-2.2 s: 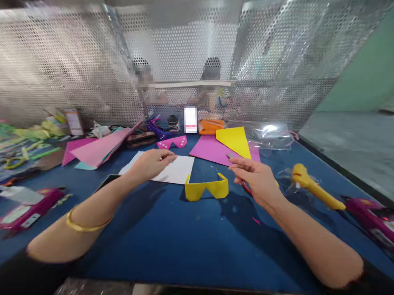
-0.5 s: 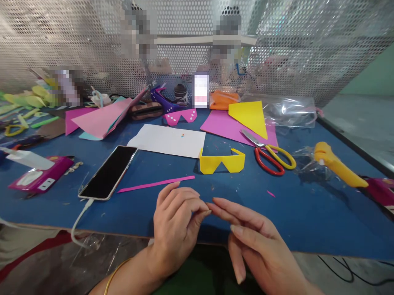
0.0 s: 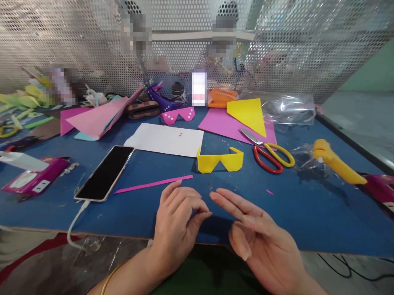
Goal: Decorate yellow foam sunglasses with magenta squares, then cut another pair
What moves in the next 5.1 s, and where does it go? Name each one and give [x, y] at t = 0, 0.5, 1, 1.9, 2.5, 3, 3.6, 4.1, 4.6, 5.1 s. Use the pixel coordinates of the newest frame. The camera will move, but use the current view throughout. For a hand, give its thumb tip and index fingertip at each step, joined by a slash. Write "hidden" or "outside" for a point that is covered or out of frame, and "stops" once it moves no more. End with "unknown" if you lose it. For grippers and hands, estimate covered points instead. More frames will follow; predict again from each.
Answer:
yellow foam sunglasses: [220, 161] [220, 161] [220, 161] [220, 161] [220, 161] [220, 161] [215, 123] stops
white sheet: [166, 139] [166, 139] [166, 139] [166, 139] [166, 139] [166, 139] [166, 139] [166, 139] [170, 147] [172, 152]
red and yellow handled scissors: [267, 152] [267, 152] [267, 152] [267, 152] [267, 152] [267, 152] [267, 152] [267, 152] [261, 149] [258, 150]
left hand: [208, 206]/[208, 215] [204, 200]/[206, 205] [207, 200]/[205, 206] [198, 183]/[202, 196] [208, 138]/[199, 151] [225, 126]/[215, 138] [219, 119]/[217, 115] unknown
right hand: [242, 213]/[226, 191] [238, 218]/[218, 197] [242, 226]/[218, 198] [247, 203]/[236, 186] [263, 202]/[256, 190] [262, 203]/[252, 193] [259, 206]/[244, 201] [276, 180]/[269, 169] [280, 161]/[274, 157] [264, 159]/[268, 154]

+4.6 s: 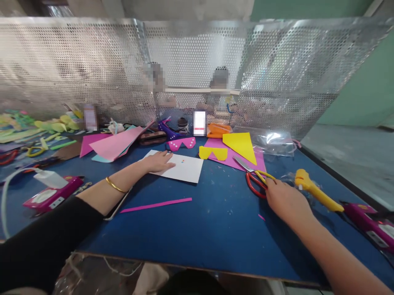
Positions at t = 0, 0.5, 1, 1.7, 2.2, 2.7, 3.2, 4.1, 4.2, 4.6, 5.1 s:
white sheet: [176, 171] [176, 176] [186, 173] stops
red and yellow handled scissors: [254, 176] [252, 177] [267, 194] [278, 231] [291, 235] [237, 186] [238, 188] [245, 181] [239, 184] [239, 195] [234, 198]
thin magenta foam strip: [156, 205] [156, 205] [156, 205] [156, 205] [165, 204] [194, 182] [206, 179] [178, 197] [179, 194] [185, 195] [187, 195]
right hand: [272, 188]/[267, 183] [258, 185]/[262, 180] [268, 204]/[263, 189] [261, 236]/[254, 224] [283, 240]/[271, 211] [231, 186]/[222, 176] [231, 187]/[222, 177] [231, 184]/[232, 171] [230, 189]/[231, 172] [235, 212]/[228, 188] [232, 213]/[221, 189]

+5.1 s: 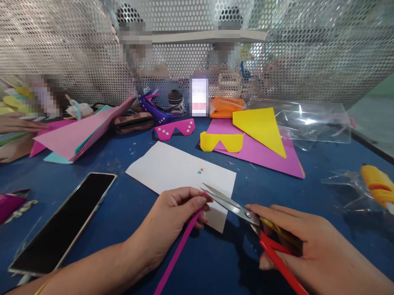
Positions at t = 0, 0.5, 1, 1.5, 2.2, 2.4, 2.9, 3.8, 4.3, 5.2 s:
red and yellow handled scissors: [263, 229] [262, 234] [262, 234] [262, 234] [274, 216] [267, 222] [262, 229] [262, 231] [262, 232] [263, 235]
thin magenta foam strip: [180, 246] [176, 247] [177, 244] [175, 245] [169, 236] [172, 238] [175, 243] [179, 247] [177, 248] [176, 248]
left hand: [212, 194]/[212, 202] [209, 197]/[212, 208] [210, 198]/[212, 210] [211, 198]/[211, 210] [200, 186]/[200, 181] [203, 188]/[201, 184] [208, 195]/[207, 194] [211, 197]/[210, 200] [212, 197]/[210, 203] [212, 198]/[210, 204]
right hand: [258, 252]/[238, 209] [257, 254]/[235, 215] [256, 260]/[236, 222] [255, 258]/[236, 218] [259, 233]/[253, 199] [260, 245]/[246, 205] [261, 248]/[240, 209] [260, 249]/[240, 212] [262, 255]/[241, 212] [259, 257]/[235, 221]

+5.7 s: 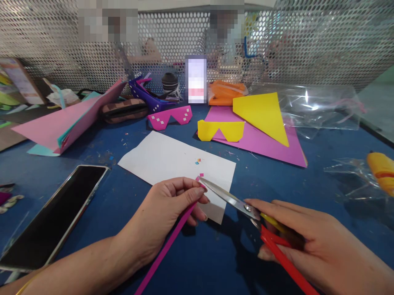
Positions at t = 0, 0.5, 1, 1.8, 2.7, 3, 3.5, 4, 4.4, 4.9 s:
thin magenta foam strip: [167, 243] [177, 240] [173, 242] [170, 241] [167, 241] [168, 240] [168, 240] [167, 239] [170, 241] [170, 241]
left hand: [208, 187]/[205, 196] [204, 188]/[205, 189] [206, 188]/[205, 187] [207, 187]/[209, 196] [207, 187]/[206, 194] [207, 188]/[207, 195] [209, 185]/[208, 196] [205, 185]/[204, 182] [207, 186]/[204, 183] [207, 187]/[204, 187]
right hand: [255, 240]/[239, 205] [263, 240]/[243, 200] [264, 240]/[240, 200] [257, 238]/[239, 201] [256, 245]/[237, 205] [255, 244]/[238, 205] [256, 238]/[242, 202] [263, 244]/[242, 201] [259, 243]/[238, 201] [255, 243]/[238, 205]

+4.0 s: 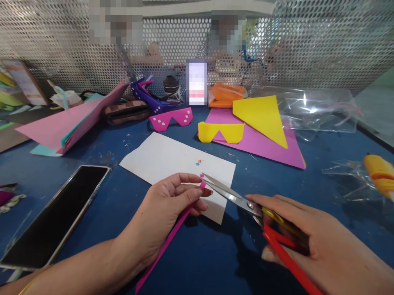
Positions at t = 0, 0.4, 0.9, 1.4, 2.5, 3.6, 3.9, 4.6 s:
left hand: [206, 186]/[205, 183] [208, 186]/[205, 184] [207, 188]/[204, 187] [209, 188]/[210, 195] [209, 189]/[210, 196] [203, 182]/[201, 183] [204, 182]/[200, 185] [206, 187]/[204, 191]
right hand: [262, 244]/[242, 202] [258, 243]/[238, 202] [255, 243]/[238, 205] [254, 243]/[238, 206] [258, 244]/[238, 207] [263, 237]/[246, 199] [262, 240]/[244, 199] [261, 240]/[240, 204]

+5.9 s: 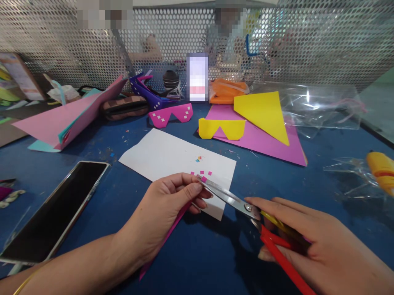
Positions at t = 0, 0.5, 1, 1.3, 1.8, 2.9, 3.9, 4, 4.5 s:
red and yellow handled scissors: [262, 221] [263, 222] [263, 223] [262, 223] [261, 222] [273, 207] [263, 218] [263, 219] [263, 221]
thin magenta foam strip: [170, 230] [171, 230] [171, 230] [172, 229] [171, 229] [168, 215] [171, 223] stops
left hand: [208, 183]/[208, 190] [207, 183]/[208, 191] [208, 184]/[208, 191] [207, 184]/[206, 192] [209, 184]/[209, 191] [194, 174]/[195, 166] [203, 181]/[200, 183] [205, 181]/[202, 183] [205, 184]/[203, 187]
right hand: [261, 240]/[240, 205] [260, 239]/[239, 203] [256, 242]/[238, 205] [258, 240]/[238, 205] [257, 240]/[239, 203] [261, 221]/[253, 186] [260, 235]/[243, 198] [260, 234]/[243, 198] [259, 236]/[242, 202]

